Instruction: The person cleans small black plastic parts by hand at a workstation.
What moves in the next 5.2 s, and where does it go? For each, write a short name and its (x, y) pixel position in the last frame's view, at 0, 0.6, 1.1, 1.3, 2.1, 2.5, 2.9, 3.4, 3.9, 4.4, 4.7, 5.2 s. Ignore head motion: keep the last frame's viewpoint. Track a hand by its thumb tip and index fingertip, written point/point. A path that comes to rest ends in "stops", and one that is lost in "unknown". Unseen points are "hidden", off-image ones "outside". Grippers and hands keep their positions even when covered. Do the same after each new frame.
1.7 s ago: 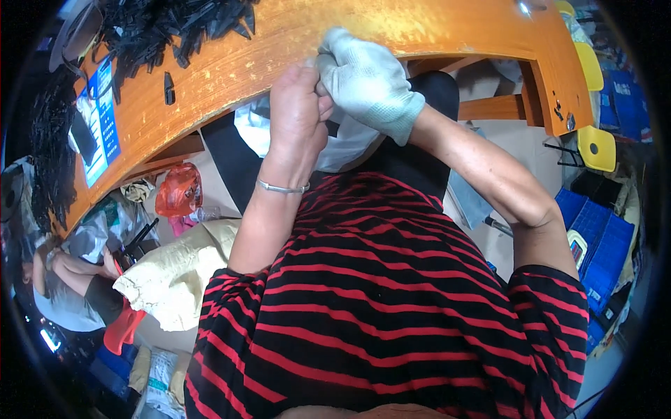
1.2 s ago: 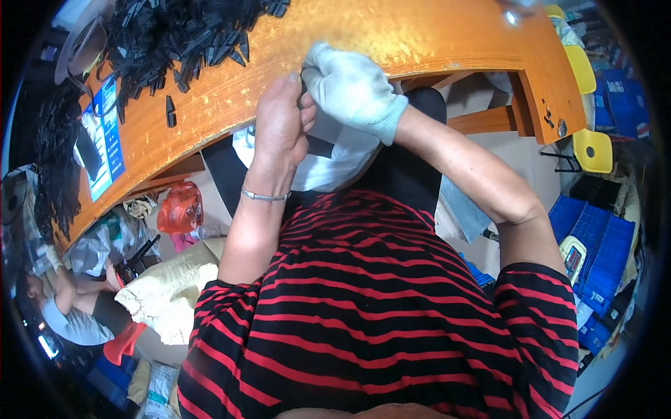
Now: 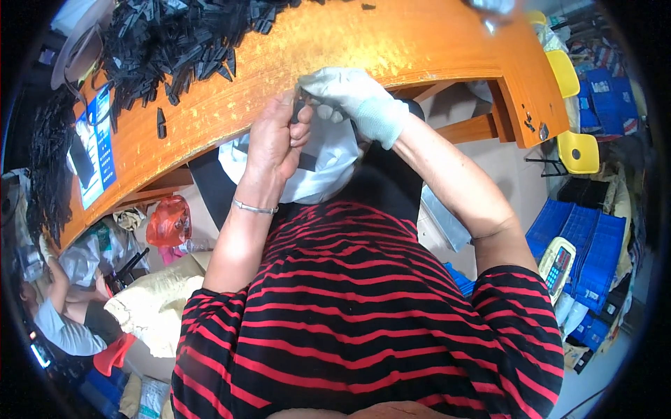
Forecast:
black plastic clip: hidden hidden hidden (280, 31) (288, 43) (277, 56) (278, 70) (282, 66) (293, 83) (294, 76) (297, 96) hidden
left hand: (293, 95)/(306, 94) (261, 72)/(256, 66) (269, 27)/(264, 21) (274, 39)/(272, 35) (283, 41)/(289, 42) (272, 50)/(292, 50) (271, 60)/(288, 62) (276, 59)/(291, 66) (286, 72)/(299, 86) (287, 65)/(303, 76) (288, 85)/(301, 95) (278, 111)/(276, 101)
right hand: (309, 91)/(301, 90) (349, 44)/(348, 47) (362, 14)/(358, 12) (343, 28)/(339, 32) (318, 36)/(315, 35) (306, 39)/(304, 36) (298, 46)/(296, 42) (296, 51)/(295, 43) (297, 81)/(306, 70) (305, 62)/(307, 61) (306, 66)/(304, 78) (342, 34)/(339, 34)

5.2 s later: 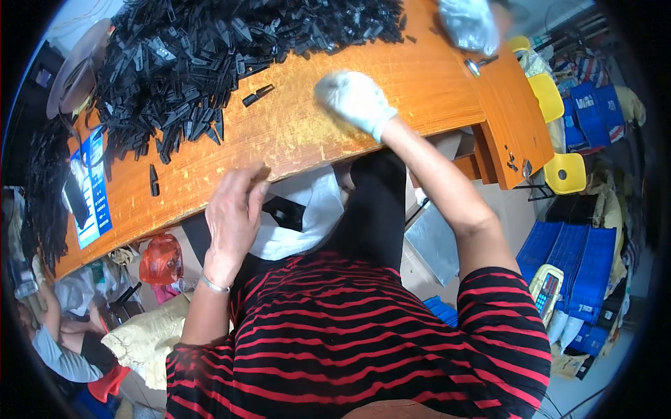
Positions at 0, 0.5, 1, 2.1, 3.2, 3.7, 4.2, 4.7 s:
black plastic clip: (257, 95) (262, 94) (263, 115) (274, 133) (285, 139) (286, 160) hidden hidden
black plastic clip: hidden hidden (315, 57) (315, 57) (315, 57) (315, 57) (315, 57) (301, 63)
left hand: (263, 183)/(261, 172) (262, 102)/(257, 92) (257, 111)/(264, 106) (267, 124)/(277, 122) (278, 127)/(289, 139) (278, 148)/(289, 150) (285, 124)/(279, 117) (299, 71)/(291, 64)
right hand: (323, 96)/(321, 94) (319, 69)/(320, 62) (320, 89)/(318, 85) (283, 104)/(278, 105) (289, 139)/(297, 134) (280, 139)/(278, 148) (332, 71)/(329, 68) (322, 62)/(324, 57)

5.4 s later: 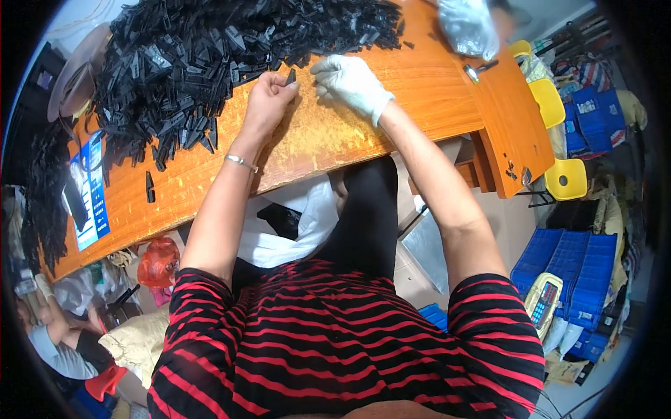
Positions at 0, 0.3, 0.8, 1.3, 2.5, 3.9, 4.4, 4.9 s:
black plastic clip: (290, 81) (293, 98) (288, 105) (288, 99) (297, 110) hidden hidden hidden
black plastic clip: hidden hidden hidden hidden hidden hidden (272, 93) (243, 111)
left hand: (297, 84)/(293, 82) (294, 91)/(303, 94) (291, 99)/(297, 105) (292, 99)/(299, 104) (289, 105)/(300, 116) (292, 58)/(289, 52) (266, 98)/(261, 93) (239, 105)/(249, 100)
right hand: (323, 76)/(317, 75) (309, 78)/(309, 70) (295, 89)/(296, 81) (298, 88)/(299, 80) (301, 105)/(300, 108) (301, 61)/(304, 63) (294, 93)/(300, 95) (269, 104)/(267, 103)

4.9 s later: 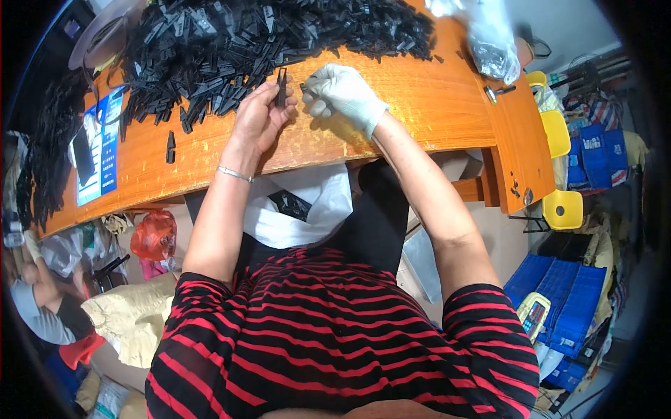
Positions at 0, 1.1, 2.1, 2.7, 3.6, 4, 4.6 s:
black plastic clip: (281, 89) (296, 107) (296, 114) hidden hidden hidden hidden
black plastic clip: hidden hidden hidden hidden (242, 108) (252, 109) (264, 117)
left hand: (278, 82)/(288, 79) (289, 99)/(297, 109) (293, 108)/(303, 121) (270, 162)/(269, 151) (234, 114)/(237, 102) (253, 119)/(252, 102) (258, 108)/(269, 105)
right hand: (310, 86)/(306, 86) (303, 99)/(311, 99) (319, 90)/(314, 91) (303, 104)/(308, 99) (310, 108)/(309, 106) (271, 107)/(273, 99) (275, 120)/(279, 108)

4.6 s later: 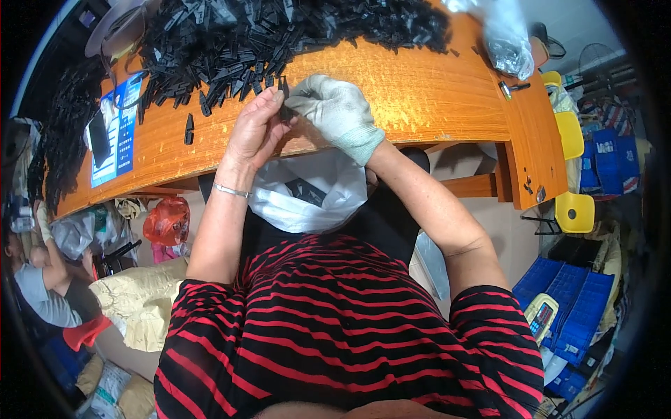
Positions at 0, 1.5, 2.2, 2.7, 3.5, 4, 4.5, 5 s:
black plastic clip: (284, 100) (295, 97) (318, 95) (312, 126) hidden hidden hidden hidden
black plastic clip: hidden hidden hidden hidden hidden (318, 72) (318, 72) (301, 105)
left hand: (277, 91)/(289, 89) (289, 94)/(298, 102) (310, 91)/(318, 103) (309, 117)/(321, 127) (289, 187)/(288, 183) (293, 183)/(290, 175) (283, 150)/(285, 146) (292, 104)/(296, 96)
right hand: (294, 102)/(299, 92) (300, 97)/(310, 92) (328, 82)/(333, 80) (310, 106)/(311, 111) (359, 33)/(353, 27) (356, 67)/(337, 57) (354, 81)/(349, 75) (336, 103)/(338, 94)

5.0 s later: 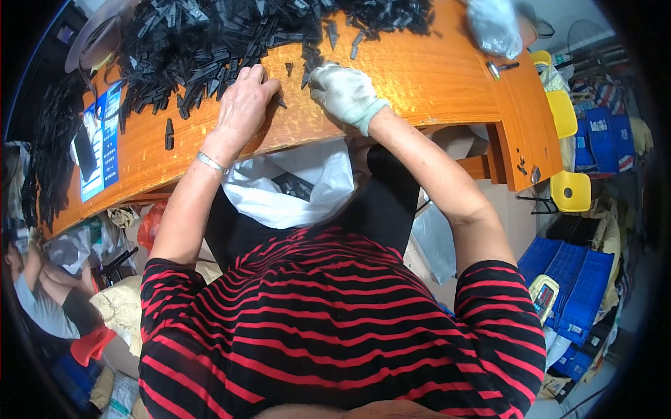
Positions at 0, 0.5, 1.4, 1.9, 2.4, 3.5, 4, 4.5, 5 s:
black plastic clip: (279, 98) (277, 114) (276, 115) (276, 109) (289, 126) hidden hidden hidden hidden
black plastic clip: (306, 76) (306, 76) (306, 76) (306, 76) (306, 76) (306, 76) (306, 76) (297, 63) (292, 96)
left hand: (269, 98)/(273, 90) (283, 116)/(283, 101) (273, 108)/(286, 102) (274, 109)/(286, 103) (284, 114)/(294, 126) (291, 163)/(294, 156) (302, 82)/(294, 71) (283, 71)/(276, 65) (289, 86)/(287, 73)
right hand: (314, 93)/(316, 85) (306, 89)/(300, 86) (283, 95)/(289, 88) (285, 100)/(288, 91) (293, 126)/(299, 122) (318, 114)/(318, 110) (327, 82)/(336, 78) (332, 77)/(330, 66) (301, 85)/(303, 67)

